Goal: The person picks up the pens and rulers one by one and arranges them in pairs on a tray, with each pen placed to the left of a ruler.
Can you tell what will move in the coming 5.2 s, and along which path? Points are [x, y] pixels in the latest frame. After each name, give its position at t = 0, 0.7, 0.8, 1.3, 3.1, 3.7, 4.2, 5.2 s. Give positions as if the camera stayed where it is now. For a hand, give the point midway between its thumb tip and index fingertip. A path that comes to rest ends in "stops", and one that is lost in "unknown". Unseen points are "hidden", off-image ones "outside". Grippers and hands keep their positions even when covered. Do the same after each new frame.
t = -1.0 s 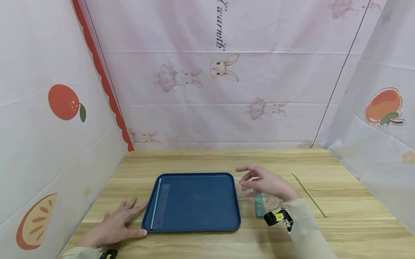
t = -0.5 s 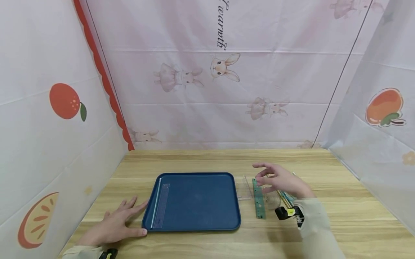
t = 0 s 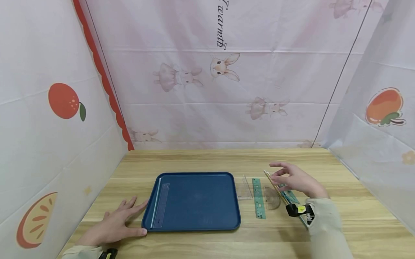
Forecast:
yellow wooden pencil: [304, 188] [304, 188] [304, 188] [304, 188] [305, 190] [300, 184] [297, 182] [274, 179]
right hand: [267, 172] [284, 176] [289, 177] [297, 179] [306, 186] [302, 176] [298, 172] [279, 167]

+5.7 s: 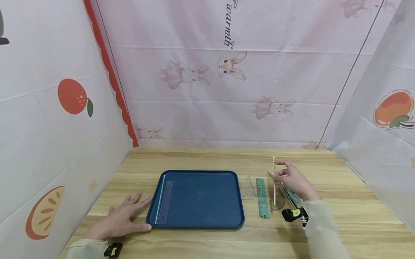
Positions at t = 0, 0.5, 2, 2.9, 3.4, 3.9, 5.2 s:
yellow wooden pencil: [274, 181] [265, 180] [218, 184] [195, 193] [187, 197] [181, 198] [174, 199]
right hand: [271, 169] [262, 168] [213, 171] [189, 180] [182, 183] [177, 185] [170, 188]

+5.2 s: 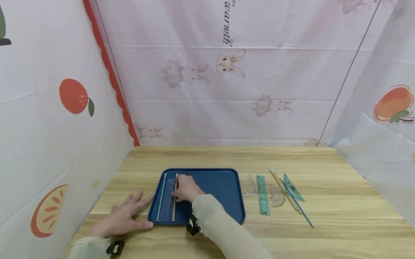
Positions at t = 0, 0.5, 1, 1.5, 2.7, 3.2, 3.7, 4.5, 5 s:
right hand: [171, 186] [171, 187] [173, 186] [178, 183] [196, 175] [206, 172] [214, 170] [227, 170] [239, 171]

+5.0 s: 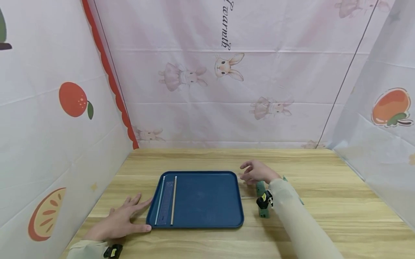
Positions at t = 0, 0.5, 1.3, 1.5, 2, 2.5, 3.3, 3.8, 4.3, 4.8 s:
clear plastic triangle ruler: [247, 190] [247, 190] [247, 190] [247, 189] [247, 189] [248, 184] [253, 182] [254, 179] [254, 178] [251, 177]
right hand: [237, 173] [244, 177] [244, 180] [244, 181] [242, 179] [241, 173] [245, 170] [246, 169] [247, 166] [244, 165]

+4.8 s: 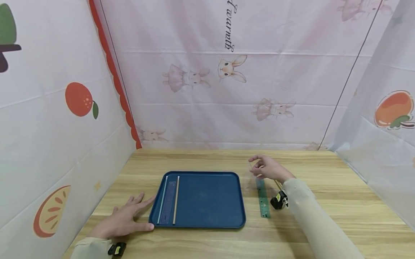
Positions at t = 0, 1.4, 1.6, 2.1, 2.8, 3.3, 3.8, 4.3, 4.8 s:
clear plastic triangle ruler: [254, 177] [231, 185] [229, 186] [223, 187] [212, 191] [204, 194] [198, 198] [193, 200] [188, 202]
right hand: [246, 166] [227, 169] [225, 169] [220, 171] [207, 175] [199, 179] [193, 183] [188, 185] [184, 188]

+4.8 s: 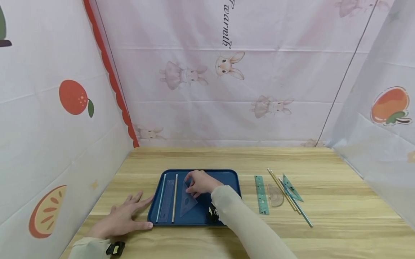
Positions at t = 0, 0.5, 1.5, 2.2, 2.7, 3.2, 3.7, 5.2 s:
right hand: [182, 186] [179, 188] [178, 191] [185, 189] [192, 187] [203, 182] [210, 181] [227, 180]

